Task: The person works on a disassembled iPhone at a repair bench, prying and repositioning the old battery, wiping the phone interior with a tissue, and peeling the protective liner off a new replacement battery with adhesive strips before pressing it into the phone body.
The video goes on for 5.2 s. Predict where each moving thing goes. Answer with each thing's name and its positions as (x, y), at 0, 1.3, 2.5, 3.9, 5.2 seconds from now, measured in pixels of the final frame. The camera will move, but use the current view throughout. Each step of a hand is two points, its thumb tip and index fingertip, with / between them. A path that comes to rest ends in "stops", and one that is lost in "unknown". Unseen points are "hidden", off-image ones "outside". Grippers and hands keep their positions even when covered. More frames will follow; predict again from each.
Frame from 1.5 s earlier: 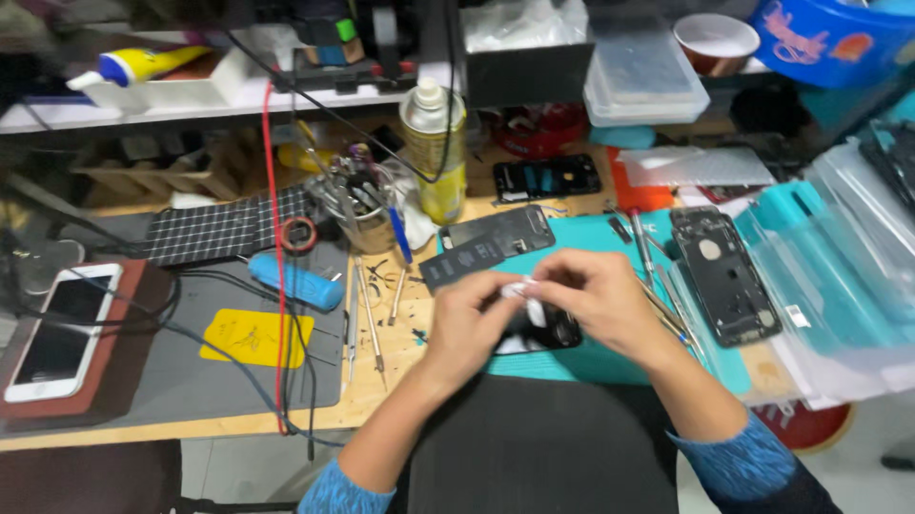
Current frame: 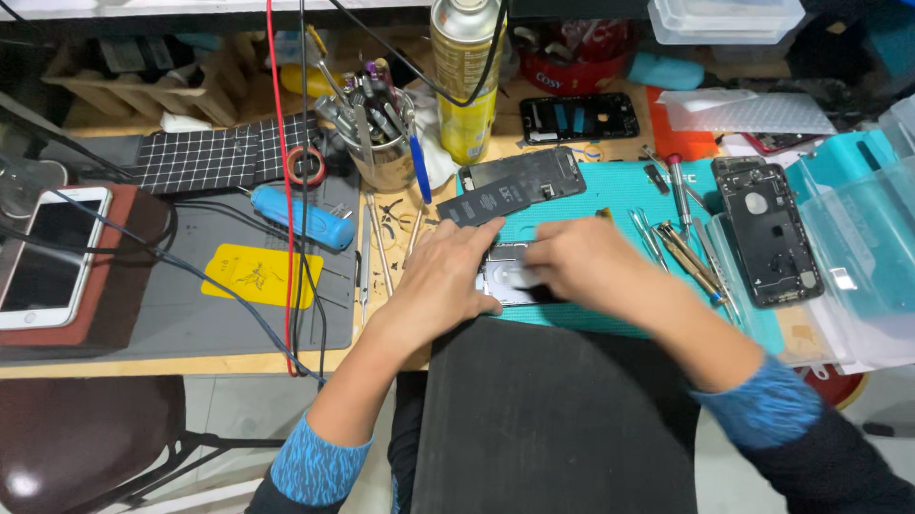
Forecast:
white tissue: (525, 274) (554, 296) (670, 249) (660, 270) (660, 270)
left hand: (495, 309)/(499, 219) (496, 312)/(500, 222) (531, 273)/(522, 214) (479, 236)/(472, 225) (387, 123)/(358, 97)
right hand: (546, 281)/(537, 272) (565, 294)/(554, 289) (672, 242)/(669, 231) (668, 196)/(671, 185) (440, 222)/(445, 205)

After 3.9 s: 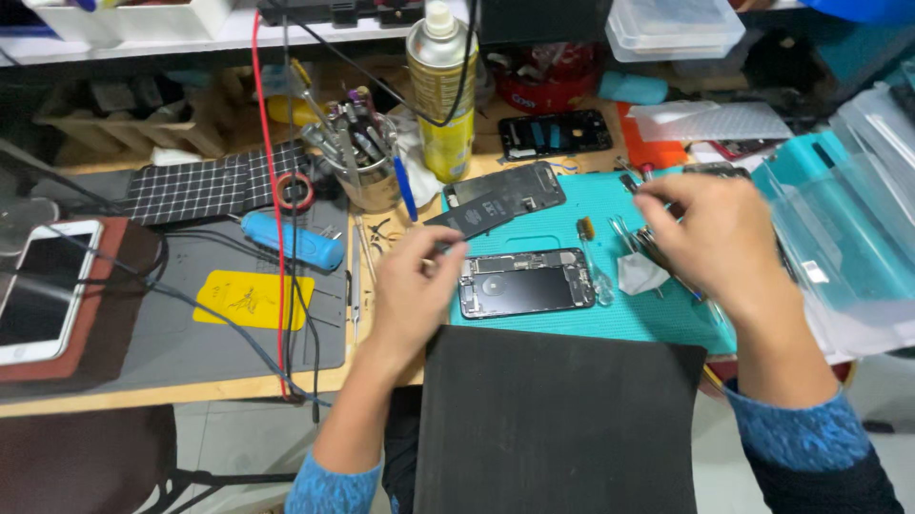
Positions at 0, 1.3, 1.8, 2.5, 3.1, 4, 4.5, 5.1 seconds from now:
black phone battery: (473, 218) (473, 218) (478, 217) (480, 215) (483, 214) (491, 207) (497, 206) (489, 204)
left hand: (464, 248)/(457, 238) (370, 145)/(342, 122) (378, 200)/(359, 189) (370, 166)/(348, 164) (430, 190)/(407, 194) (456, 240)/(435, 233) (470, 246)/(466, 235) (456, 210)/(458, 207)
right hand: (642, 201)/(643, 190) (425, 236)/(429, 220) (470, 218)/(477, 205) (472, 235)/(483, 223) (472, 243)/(481, 228) (497, 233)/(503, 217) (560, 237)/(563, 226) (552, 224)/(557, 208)

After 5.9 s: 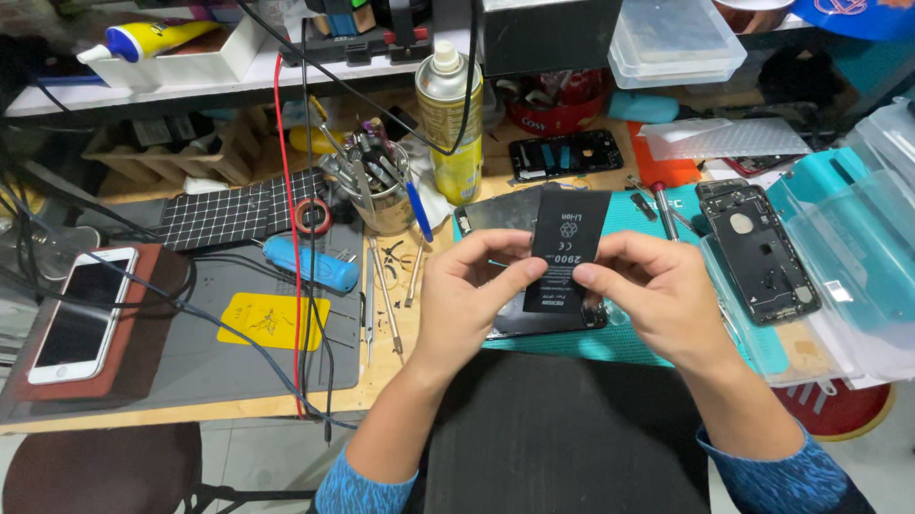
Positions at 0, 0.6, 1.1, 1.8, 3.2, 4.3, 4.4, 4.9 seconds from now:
black phone battery: (565, 250) (556, 250) (555, 252) (518, 230) (517, 248) (509, 244) (511, 253) (527, 290)
left hand: (532, 264)/(530, 241) (518, 255)/(520, 241) (515, 256)/(517, 247) (509, 244)/(481, 194) (548, 281)/(547, 278) (543, 281)/(547, 272) (540, 278)/(539, 270) (545, 297)/(539, 284)
right hand: (582, 274)/(576, 263) (572, 271)/(569, 258) (573, 269)/(568, 254) (562, 248)/(565, 228) (563, 275)/(557, 270) (559, 275)/(549, 267) (558, 278)/(548, 264) (565, 299)/(565, 284)

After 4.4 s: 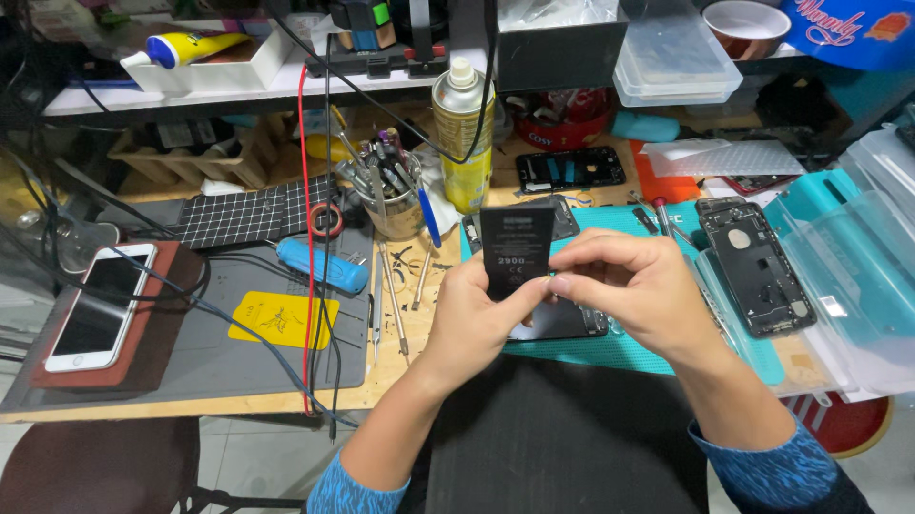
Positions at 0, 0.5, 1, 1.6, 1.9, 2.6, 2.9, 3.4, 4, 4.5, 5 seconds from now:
black phone battery: (518, 257) (533, 292) (533, 297) (522, 262) (526, 248) (560, 212) (553, 216) (502, 252) (479, 261) (466, 258) (475, 292)
left hand: (545, 282)/(544, 275) (550, 298)/(545, 286) (552, 299)/(545, 284) (552, 284)/(549, 275) (549, 272)/(550, 266) (507, 239)/(503, 235) (517, 244)/(509, 225) (455, 234)/(455, 229) (428, 250)/(428, 244) (424, 249)/(427, 244) (485, 261)/(484, 251)
right hand: (563, 282)/(553, 269) (569, 302)/(569, 287) (566, 299)/(567, 287) (563, 281)/(561, 273) (562, 271)/(559, 266) (583, 224)/(581, 220) (588, 221)/(588, 221) (534, 258)/(532, 251) (509, 268)/(505, 256) (505, 269)/(500, 258) (514, 260)/(508, 247)

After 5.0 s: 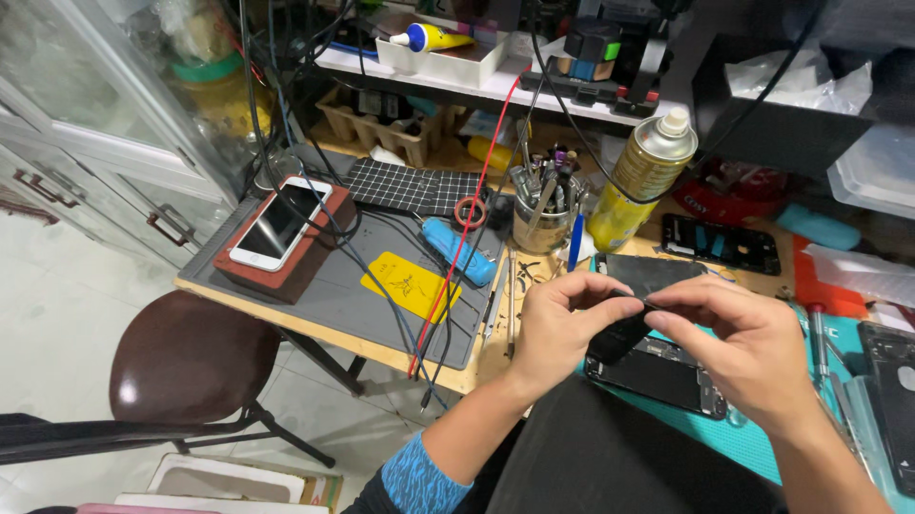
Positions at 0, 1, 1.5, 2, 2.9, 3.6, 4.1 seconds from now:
black phone battery: (620, 331) (502, 287) (458, 228) (484, 266) (555, 329) (562, 323) (562, 323)
blue and pink adhesive strip sheet: hidden hidden hidden (441, 24) (712, 346) (706, 343) (704, 341)
left hand: (631, 307)/(631, 296) (499, 232)/(501, 218) (456, 175)/(457, 162) (495, 213)/(495, 198) (579, 292)/(582, 284) (690, 339)/(689, 320) (683, 349)/(684, 347)
right hand: (661, 316)/(658, 301) (468, 116)/(468, 96) unknown

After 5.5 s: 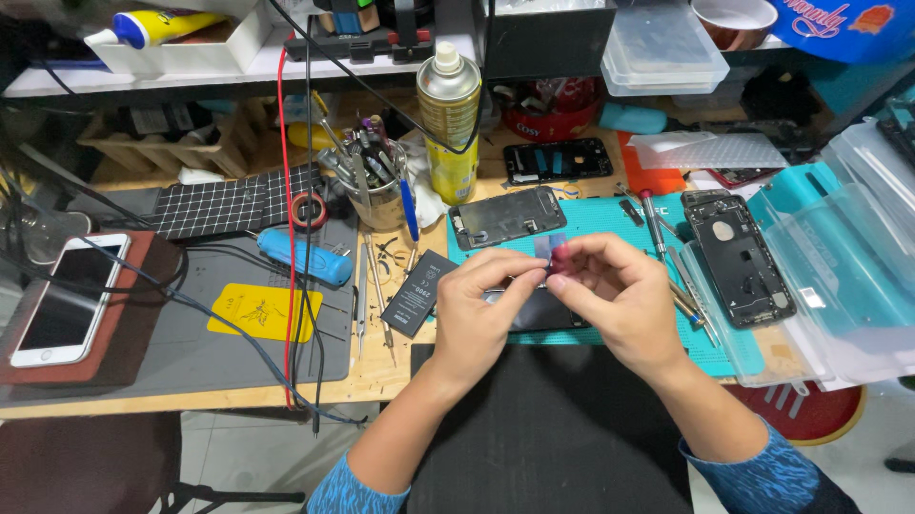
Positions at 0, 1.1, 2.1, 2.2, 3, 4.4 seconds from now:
blue and pink adhesive strip sheet: (550, 253) (536, 256) (526, 254) (537, 258) (524, 272) (528, 279)
left hand: (534, 276)/(540, 263) (532, 278)/(539, 267) (511, 268)/(509, 260) (521, 279)/(519, 265) (514, 284)/(517, 272) (511, 293)/(516, 281)
right hand: (558, 283)/(559, 256) (548, 287)/(548, 259) (558, 278)/(563, 223) (555, 270)/(563, 225) (535, 299)/(537, 268) (552, 272)/(543, 276)

